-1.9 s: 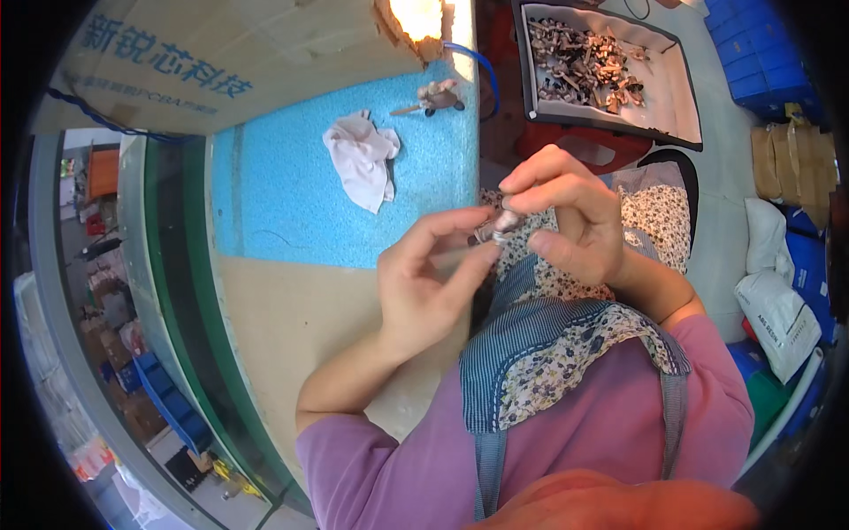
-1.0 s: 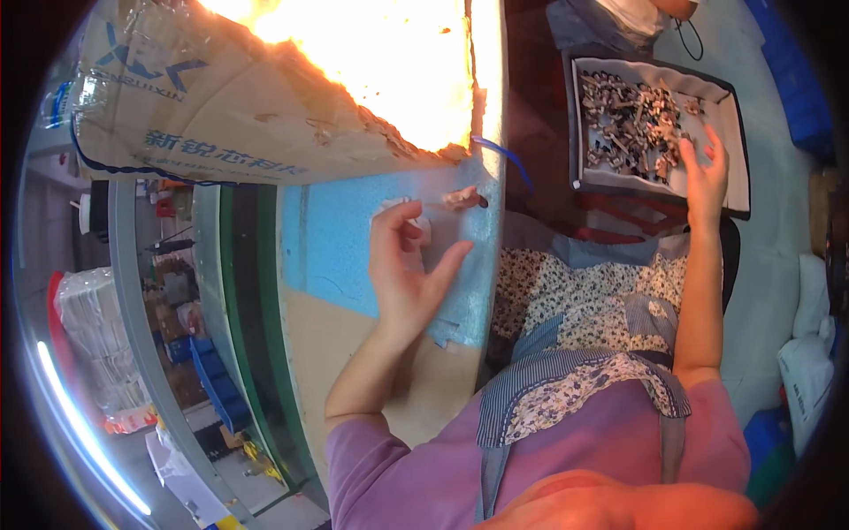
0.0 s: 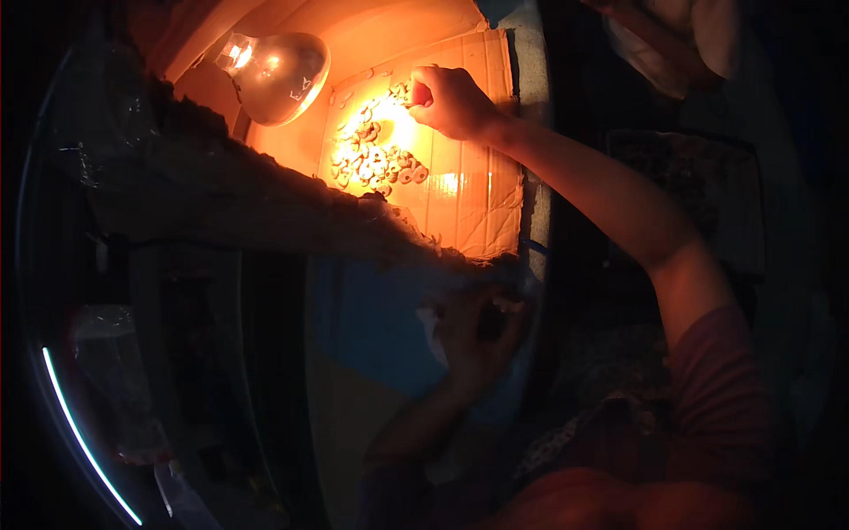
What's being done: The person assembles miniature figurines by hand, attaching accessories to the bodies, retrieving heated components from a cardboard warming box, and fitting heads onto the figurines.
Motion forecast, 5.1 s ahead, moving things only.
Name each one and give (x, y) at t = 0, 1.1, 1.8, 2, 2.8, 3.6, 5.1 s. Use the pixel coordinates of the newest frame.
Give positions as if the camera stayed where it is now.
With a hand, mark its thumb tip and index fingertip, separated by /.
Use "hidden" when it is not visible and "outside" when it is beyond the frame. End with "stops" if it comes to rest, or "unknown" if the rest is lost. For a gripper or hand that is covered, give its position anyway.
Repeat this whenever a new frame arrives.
grey-brown figurine with sword and black boots: (504, 306) (533, 384) (541, 404) (542, 412) (542, 412) (537, 414) (496, 431)
small grey collar piece: (409, 97) (538, 371) (544, 395) (545, 404) (546, 404) (542, 407) (496, 407)
left hand: (518, 308)/(503, 290) (536, 398)/(535, 366) (541, 415)/(519, 385) (545, 422)/(531, 397) (542, 421)/(534, 400) (538, 424)/(525, 400) (458, 416)/(511, 377)
right hand: (417, 110)/(418, 103) (554, 380)/(550, 356) (566, 407)/(563, 405) (570, 420)/(566, 411) (568, 407)/(557, 416) (566, 411)/(555, 419) (534, 410)/(511, 420)

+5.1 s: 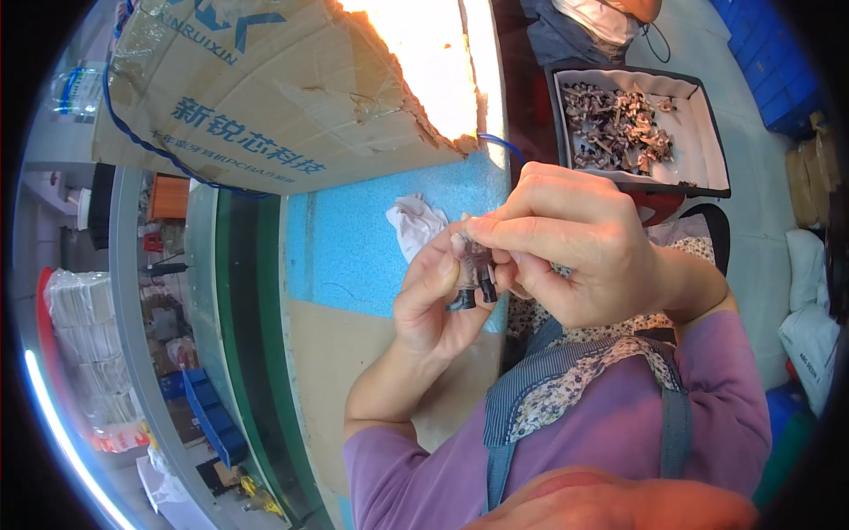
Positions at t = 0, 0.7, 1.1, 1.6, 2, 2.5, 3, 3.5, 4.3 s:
grey-brown figurine with sword and black boots: (474, 268) (491, 246) (489, 256) (499, 261) (488, 249) (524, 257) (520, 277) stops
small grey collar piece: (468, 241) (482, 235) (488, 244) (499, 251) (481, 233) (514, 226) (507, 247) stops
left hand: (428, 258)/(481, 222) (489, 285)/(458, 226) (511, 275)/(467, 243) (514, 277)/(491, 255) (510, 266)/(464, 233) (542, 329)/(489, 226) (532, 336)/(490, 256) (523, 326)/(486, 252) (524, 330)/(489, 253)
right hand: (513, 243)/(486, 234) (536, 246)/(506, 231) (531, 262)/(508, 248) (528, 271)/(505, 258) (511, 286)/(492, 242) (535, 313)/(526, 221) (532, 321)/(519, 250) (525, 306)/(524, 236) (532, 291)/(511, 250)

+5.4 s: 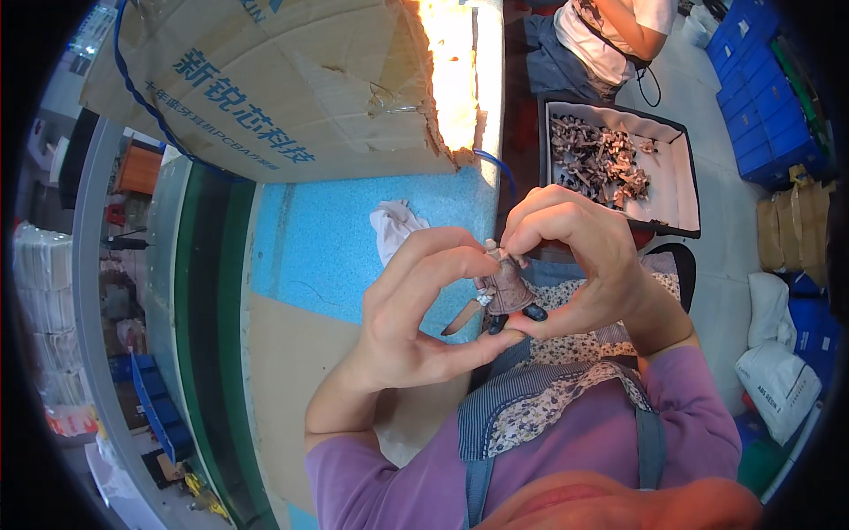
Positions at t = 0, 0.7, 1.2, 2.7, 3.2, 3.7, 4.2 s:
grey-brown figurine with sword and black boots: (505, 288) (511, 292) (511, 301) (505, 322) (498, 334) stops
small grey collar piece: (496, 254) (504, 261) (504, 270) hidden (480, 308) stops
left hand: (506, 330)/(491, 261) (512, 337)/(483, 267) (510, 353)/(481, 281) (500, 384)/(467, 302) (495, 388)/(455, 308) stops
right hand: (517, 314)/(517, 254) (518, 320)/(520, 255) (513, 337)/(522, 260) (507, 356)/(532, 307) (499, 360)/(528, 324) (505, 362)/(533, 322) (502, 356)/(536, 316)

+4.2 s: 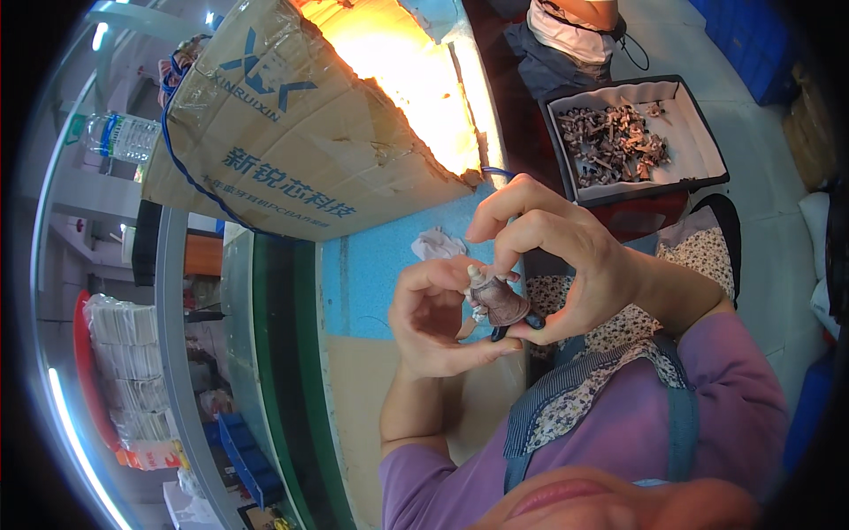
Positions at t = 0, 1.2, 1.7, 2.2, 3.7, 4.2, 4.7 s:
grey-brown figurine with sword and black boots: (499, 299) (502, 290) (501, 287) (504, 289) (507, 292) (512, 288) (521, 275)
small grey collar piece: (479, 280) (486, 265) (484, 262) (490, 261) (498, 268) (506, 265) (519, 251)
left hand: (517, 357)/(458, 283) (519, 342)/(472, 275) (516, 330)/(478, 272) (519, 335)/(483, 271) (518, 345)/(472, 279) (526, 343)/(465, 268) (446, 285)/(438, 287)
right hand: (514, 325)/(509, 274) (519, 320)/(501, 271) (512, 308)/(494, 262) (516, 317)/(498, 267) (517, 316)/(498, 266) (523, 317)/(512, 263) (528, 302)/(532, 251)

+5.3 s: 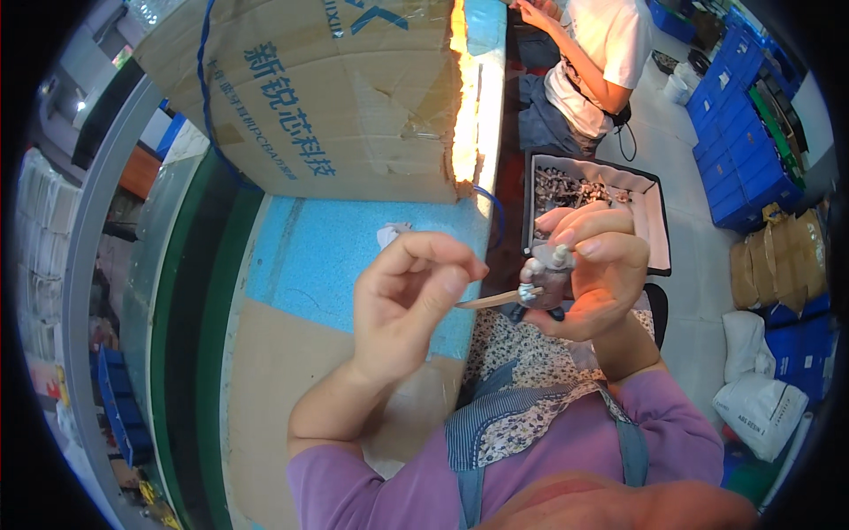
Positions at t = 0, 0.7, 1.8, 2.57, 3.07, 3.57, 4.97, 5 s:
grey-brown figurine with sword and black boots: (547, 278) (512, 283) (511, 284) (517, 290) (520, 294) (521, 298) (510, 283) (509, 283)
small grey collar piece: (553, 257) (516, 270) (523, 281) (532, 289) (542, 296) (542, 299) (530, 280) (530, 280)
left hand: (463, 273)/(458, 261) (508, 312)/(497, 280) (483, 312)/(486, 274) (479, 320)/(488, 279) (472, 347)/(496, 298) (489, 328)/(508, 304) (476, 314)/(485, 292) (475, 309)/(483, 288)
right hand: (519, 316)/(580, 249) (492, 308)/(535, 258) (522, 292)/(528, 281) (530, 305)/(535, 291) (531, 315)/(545, 313) (534, 312)/(546, 320) (533, 297)/(546, 286) (532, 294)/(545, 284)

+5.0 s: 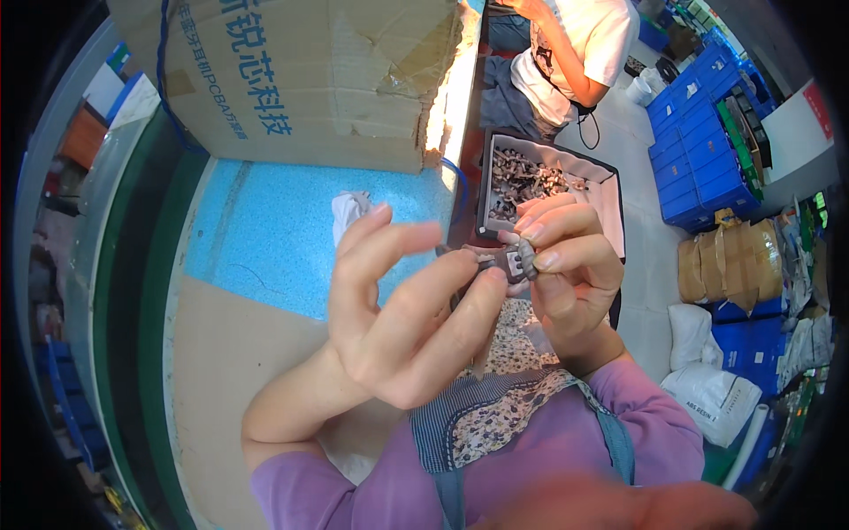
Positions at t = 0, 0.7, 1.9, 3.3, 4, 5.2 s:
grey-brown figurine with sword and black boots: (504, 261) (486, 254) (494, 261) (499, 260) (503, 247) (496, 259)
small grey collar piece: (528, 258) (495, 231) (509, 242) (512, 243) (525, 233) (513, 251)
left hand: (461, 290)/(480, 266) (459, 282)/(491, 264) (495, 289)/(492, 265) (500, 284)/(496, 259) (466, 275)/(481, 245) (452, 275)/(480, 264)
right hand: (526, 275)/(545, 264) (514, 255)/(517, 212) (525, 247)/(511, 232) (523, 245)/(514, 236) (546, 248)/(547, 204) (530, 271)/(539, 188)

